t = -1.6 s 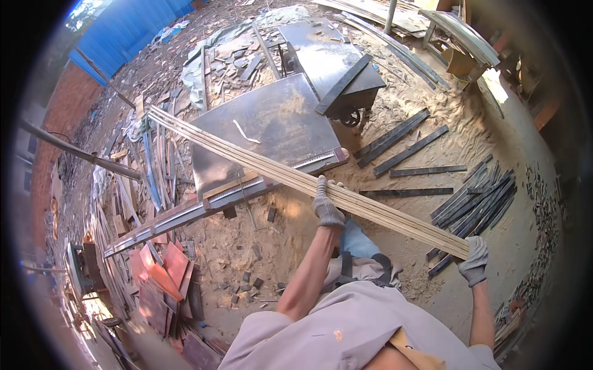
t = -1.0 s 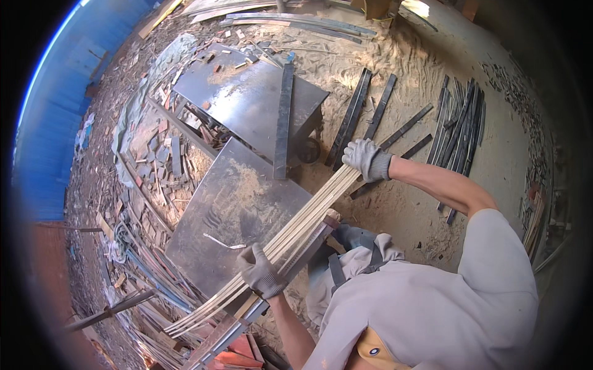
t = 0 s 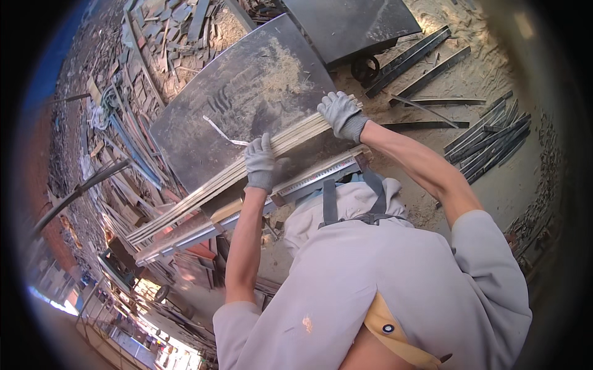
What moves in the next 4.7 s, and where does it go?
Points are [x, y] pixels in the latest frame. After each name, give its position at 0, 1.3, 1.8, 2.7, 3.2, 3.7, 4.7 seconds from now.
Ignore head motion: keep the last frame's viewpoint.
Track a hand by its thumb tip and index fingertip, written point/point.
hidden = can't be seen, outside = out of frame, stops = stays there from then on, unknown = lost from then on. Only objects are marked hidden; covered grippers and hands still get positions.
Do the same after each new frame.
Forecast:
bundle of long plywood strips: [236, 172] [251, 160] [254, 158] [253, 161] [254, 161] [256, 160] [248, 137]
sliding metal saw table with ruler fence: [243, 116] [243, 116] [243, 116] [243, 116] [243, 116] [243, 116] [243, 88]
left hand: [289, 158]/[267, 134] [282, 151]/[267, 130] [290, 152]/[269, 128] [282, 151]/[270, 131] [282, 154]/[273, 132] [284, 155]/[276, 134] [278, 128]/[273, 110]
right hand: [333, 118]/[329, 112] [348, 128]/[350, 97] [345, 113]/[351, 108] [354, 116]/[352, 111] [354, 121]/[352, 116] [354, 127]/[354, 117] [307, 110]/[304, 102]

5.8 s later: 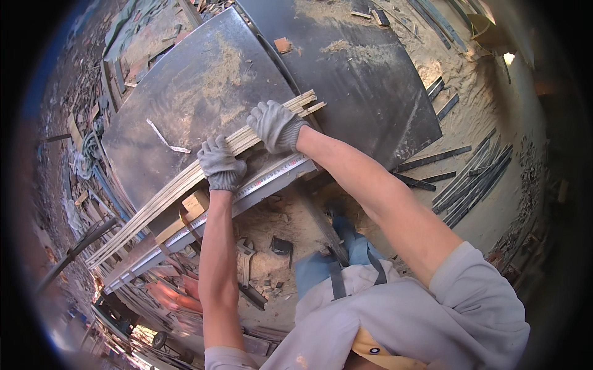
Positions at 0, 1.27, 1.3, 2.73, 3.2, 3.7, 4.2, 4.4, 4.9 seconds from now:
bundle of long plywood strips: [199, 172] [199, 271] [205, 285] outside outside outside [435, 310] [424, 281] [428, 330]
sliding metal saw table with ruler fence: [204, 106] [228, 174] [231, 183] [284, 263] stops
left hand: [240, 156]/[223, 139] [292, 239]/[261, 223] [295, 254]/[257, 248] outside outside [429, 347]/[404, 357] [340, 316]/[316, 319] [398, 331]/[388, 320] [329, 355]/[330, 355]
right hand: [265, 134]/[260, 121] [318, 225]/[310, 210] [327, 233]/[317, 221] [362, 358]/[366, 352] outside unknown

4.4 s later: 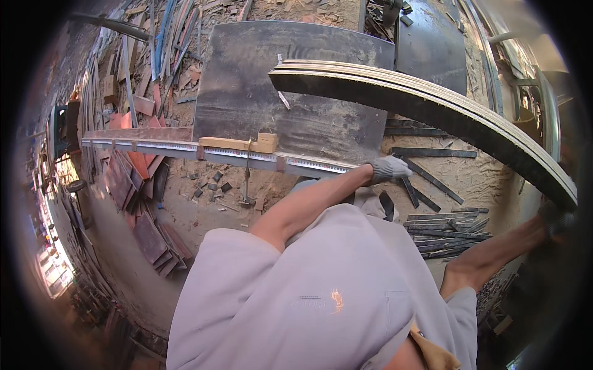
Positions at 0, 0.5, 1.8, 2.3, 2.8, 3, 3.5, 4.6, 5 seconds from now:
bundle of long plywood strips: [445, 111] [454, 140] [400, 44] [411, 74] [426, 84] [423, 79] [414, 81] [416, 24] [432, 28]
sliding metal saw table with ruler fence: [295, 97] [295, 97] [295, 97] [295, 97] [295, 97] [295, 97] [295, 97] outside outside
left hand: [397, 173]/[387, 157] [314, 108]/[335, 78] [243, 60]/[248, 44] [349, 47]/[347, 34] [367, 52]/[362, 43] [364, 52]/[359, 44] [357, 52]/[352, 41] outside outside
right hand: [579, 201]/[575, 185] [518, 170]/[508, 160] [424, 61]/[420, 53] [474, 112]/[473, 99] [468, 121]/[469, 105] [466, 114]/[467, 98] [466, 118]/[464, 100] [462, 57]/[456, 49] [457, 54]/[453, 46]

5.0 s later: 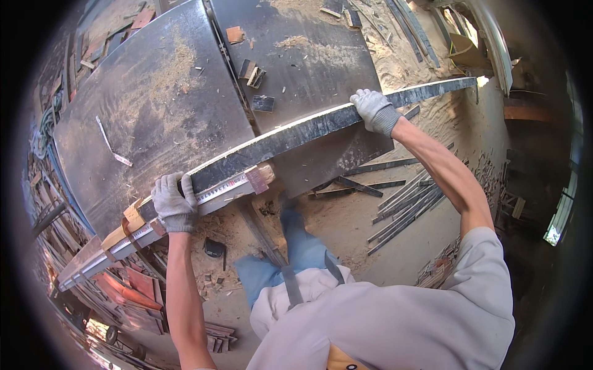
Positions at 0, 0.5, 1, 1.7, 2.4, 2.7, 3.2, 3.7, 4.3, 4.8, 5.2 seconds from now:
bundle of long plywood strips: [310, 127] [296, 140] [267, 109] [254, 93] [359, 26] [361, 106] [383, 226] [383, 221] [379, 224] [382, 220] [376, 225]
sliding metal saw table with ruler fence: [153, 120] [154, 125] [142, 102] [138, 89] [130, 69] [138, 113] [189, 220] [202, 233] stops
short stack of dark plywood pieces: hidden hidden hidden hidden [161, 109] [186, 177] [260, 285] [271, 293] [253, 278] [132, 201] [164, 224]
left hand: [186, 179]/[180, 179] [193, 181]/[190, 175] [170, 149]/[167, 145] [160, 130]/[158, 129] [146, 106]/[144, 108] [181, 184]/[172, 181] [274, 305]/[258, 286] [281, 310]/[269, 293] [259, 297]/[254, 284] [137, 220]/[130, 200] [167, 252]/[162, 222]
right hand: [366, 115]/[356, 103] [355, 125]/[342, 109] [333, 98]/[321, 82] [326, 78]/[314, 66] [309, 23]/[305, 13] [356, 122]/[348, 100] [383, 225]/[373, 225] [374, 225]/[376, 219] [373, 226]/[373, 221] [376, 218]/[376, 214] [375, 223]/[369, 220]

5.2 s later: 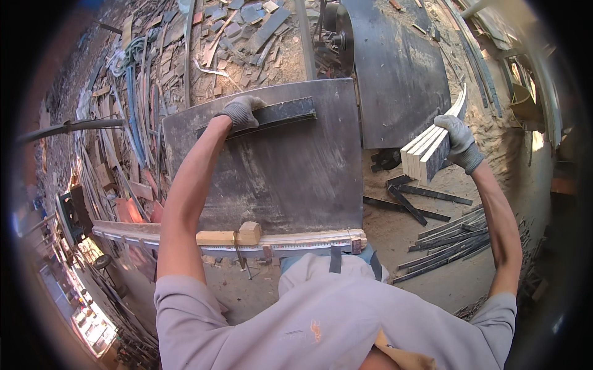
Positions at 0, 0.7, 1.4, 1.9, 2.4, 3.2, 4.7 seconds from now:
bundle of long plywood strips: [441, 137] [398, 170] [371, 188] [387, 226] [384, 229] [381, 220] [370, 58]
sliding metal saw table with ruler fence: [269, 159] [269, 159] [269, 159] [269, 159] [269, 159] [269, 159] [263, 44]
left hand: [255, 128]/[263, 106] [273, 207]/[275, 206] [217, 232]/[223, 231] [301, 233]/[293, 226] [311, 242]/[308, 230] [311, 233]/[307, 221] [297, 56]/[294, 54]
right hand: [440, 142]/[437, 123] [346, 192]/[340, 186] [416, 168]/[404, 152] [444, 214]/[439, 202] [432, 222]/[432, 206] [430, 216]/[427, 201] [407, 70]/[400, 60]

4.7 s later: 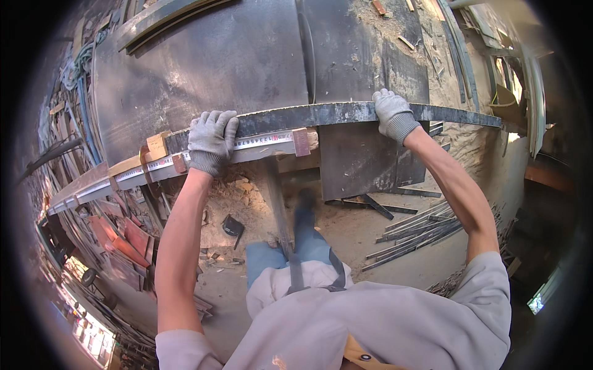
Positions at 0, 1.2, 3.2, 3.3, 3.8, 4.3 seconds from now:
bundle of long plywood strips: [338, 113] [340, 77] [375, 264] [376, 268] [328, 301] [314, 283]
sliding metal saw table with ruler fence: [204, 60] [201, 44] [223, 210] stops
short stack of dark plywood pieces: hidden [238, 94] [195, 230] [198, 235] [211, 246] [211, 246]
left hand: [235, 120]/[232, 113] [230, 84]/[227, 82] [196, 230]/[209, 226] [201, 236]/[215, 231] [232, 315]/[236, 308] [226, 314]/[226, 308]
right hand: [387, 119]/[379, 103] [381, 84]/[378, 71] [361, 270]/[350, 271] [359, 271]/[347, 272] [306, 295]/[288, 293] [382, 246]/[377, 236]

